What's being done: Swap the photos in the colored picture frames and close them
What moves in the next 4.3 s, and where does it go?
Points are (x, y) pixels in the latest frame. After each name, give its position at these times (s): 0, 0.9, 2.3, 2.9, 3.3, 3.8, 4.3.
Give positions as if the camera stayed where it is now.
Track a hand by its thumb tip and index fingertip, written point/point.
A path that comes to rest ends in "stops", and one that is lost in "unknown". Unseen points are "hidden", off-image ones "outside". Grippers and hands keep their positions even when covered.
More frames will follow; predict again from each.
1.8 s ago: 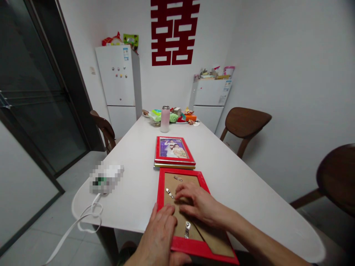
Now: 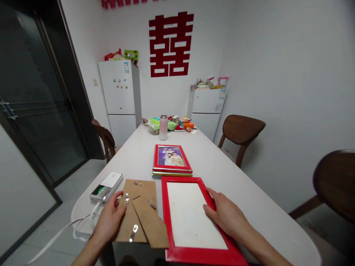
red picture frame: (193, 216) (200, 219) stops
photo of couple in red dress and dark suit: (192, 214) (174, 191) (176, 197) (197, 214) (199, 217) (193, 213) (196, 214)
left hand: (127, 203)/(126, 192) (173, 216)/(170, 186) (169, 204)/(165, 188) (188, 251)/(187, 215) outside/(194, 225) (160, 263)/(162, 216) (135, 234)/(137, 208)
right hand: (209, 203)/(206, 187) (213, 199)/(212, 184) (191, 192)/(189, 181) (210, 195)/(201, 183) (206, 197)/(204, 194) (178, 207)/(175, 197) (151, 229)/(147, 202)

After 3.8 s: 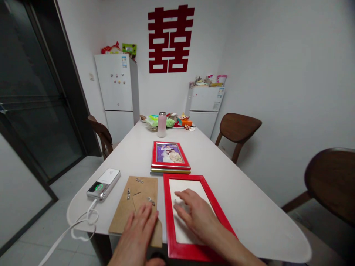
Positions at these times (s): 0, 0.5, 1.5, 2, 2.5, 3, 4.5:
red picture frame: (195, 213) (195, 213) (199, 211) (200, 209) (196, 209) (195, 207) (190, 199)
brown backing board with stand: (137, 205) (139, 203) (197, 210) (198, 208) (196, 206) (194, 204) (188, 197)
left hand: (158, 259)/(160, 213) (133, 231)/(135, 205) outside/(190, 218) (201, 265)/(188, 223) (197, 265)/(189, 227) (195, 262)/(186, 225) (189, 254)/(182, 227)
right hand: (177, 203)/(173, 194) (150, 226)/(145, 199) (212, 205)/(206, 203) (209, 200)/(204, 203) (204, 221)/(197, 220) (203, 244)/(193, 239) (175, 184)/(175, 188)

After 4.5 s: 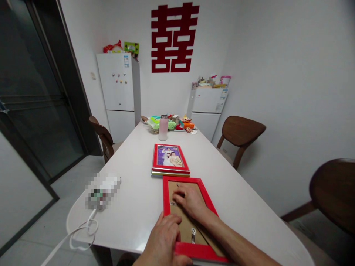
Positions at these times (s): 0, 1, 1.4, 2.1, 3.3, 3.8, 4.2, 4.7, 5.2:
red picture frame: (191, 214) (211, 209) (197, 204) (210, 223) (230, 188) stops
brown backing board with stand: (190, 213) (210, 206) hidden hidden hidden hidden hidden hidden hidden
photo of couple in red dress and dark suit: hidden hidden (198, 201) (210, 220) (230, 187) stops
red picture frame: (170, 157) (170, 157) (170, 157) (170, 157) (172, 156) (182, 162) (203, 189) (191, 219) (187, 218)
purple wedding photo with cream paper insert: (170, 157) (170, 157) (170, 157) (170, 157) (172, 156) (182, 161) hidden hidden hidden
left hand: outside/(183, 241) (209, 258)/(206, 243) (191, 232)/(172, 205) outside/(188, 226) (166, 167)/(162, 158) (180, 182)/(175, 171) (194, 182)/(183, 167) (172, 210)/(168, 190) (162, 210)/(158, 189)
right hand: (176, 193)/(176, 197) (218, 203)/(208, 198) (218, 203)/(220, 191) (224, 211)/(220, 196) (196, 169)/(195, 165) (205, 164)/(208, 159) (234, 223)/(232, 200) outside/(167, 259) (181, 253)/(169, 241)

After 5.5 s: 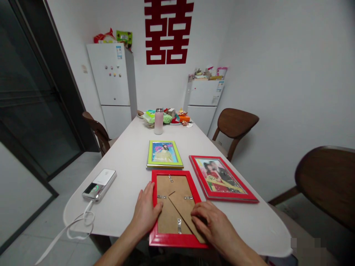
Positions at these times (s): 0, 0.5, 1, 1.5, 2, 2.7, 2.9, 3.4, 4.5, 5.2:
red picture frame: (176, 205) (178, 205) (176, 205) (174, 205) (179, 207) (182, 204) (184, 207) (183, 205) (185, 203) (182, 204)
brown backing board with stand: (176, 203) (177, 204) (175, 204) (173, 203) (177, 205) (182, 203) (178, 199) (136, 202) (123, 205) (123, 205)
purple wedding photo with cream paper insert: hidden hidden hidden hidden hidden hidden hidden (182, 203) (164, 187) (151, 201)
left hand: (158, 201)/(154, 182) (157, 203)/(155, 183) (157, 202)/(155, 184) (157, 203)/(154, 183) (157, 203)/(155, 183) (163, 200)/(158, 185) (163, 193)/(162, 186) (123, 190)/(123, 192) (162, 211)/(159, 184) (131, 218)/(131, 202)
right hand: (196, 212)/(193, 215) (191, 193)/(187, 192) (161, 192)/(159, 195) (180, 229)/(175, 228) (169, 179)/(167, 178) (190, 211)/(185, 196) (188, 209)/(182, 194) (203, 204)/(203, 192) (201, 198)/(203, 181) (197, 200)/(196, 191)

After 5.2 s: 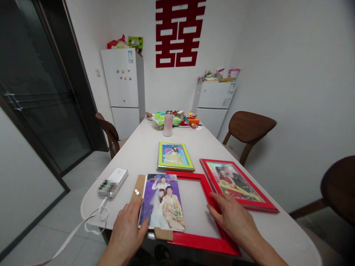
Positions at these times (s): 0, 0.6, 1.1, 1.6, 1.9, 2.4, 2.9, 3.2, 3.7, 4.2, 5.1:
brown backing board with stand: (139, 198) (139, 198) (139, 198) (139, 198) (139, 198) (143, 206) (191, 205) (198, 202) (199, 202) (198, 201) (195, 201)
purple wedding photo with cream paper insert: (163, 202) (167, 190) (198, 203) (195, 204) (194, 206) (194, 207) hidden hidden hidden hidden hidden
left hand: (145, 217)/(144, 201) (169, 215)/(174, 189) (174, 205)/(167, 186) (181, 236)/(180, 207) (173, 243)/(169, 205) (134, 234)/(137, 203) (183, 240)/(179, 204) (192, 234)/(185, 208) (200, 256)/(187, 212) (198, 256)/(188, 211) (194, 255)/(188, 209)
right hand: (210, 204)/(209, 194) (177, 185)/(171, 177) (209, 191)/(201, 179) (204, 190)/(199, 186) (201, 191)/(203, 188) (149, 240)/(147, 210) (210, 238)/(198, 212) (213, 236)/(202, 212) (207, 202)/(203, 195) (204, 215)/(196, 208) (191, 212)/(182, 206)

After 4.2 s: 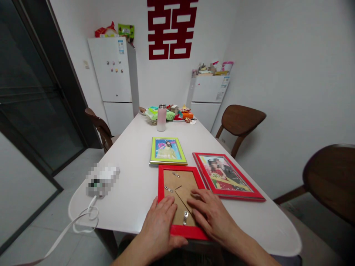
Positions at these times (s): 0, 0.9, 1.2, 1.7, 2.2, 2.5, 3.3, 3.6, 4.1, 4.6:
red picture frame: (185, 199) (184, 199) (184, 200) (184, 201) (186, 199) (201, 186) (231, 169) (225, 170) stops
brown backing board with stand: (184, 197) (182, 198) (183, 198) (182, 199) (187, 198) (213, 184) hidden hidden hidden hidden
left hand: (187, 249)/(179, 206) (184, 248)/(179, 204) (184, 248)/(180, 204) (182, 248)/(176, 218) (191, 245)/(189, 218) (206, 222)/(202, 216) (221, 188)/(215, 173) (214, 189)/(208, 173) (174, 165)/(172, 160) (173, 169)/(171, 163)
right hand: (195, 209)/(187, 202) (182, 207)/(173, 201) (171, 194)/(168, 196) (176, 172)/(177, 174) (196, 172)/(193, 172) (213, 197)/(200, 195) (243, 166)/(239, 161) (240, 168)/(236, 163) (183, 167)/(181, 168) (181, 165)/(180, 167)

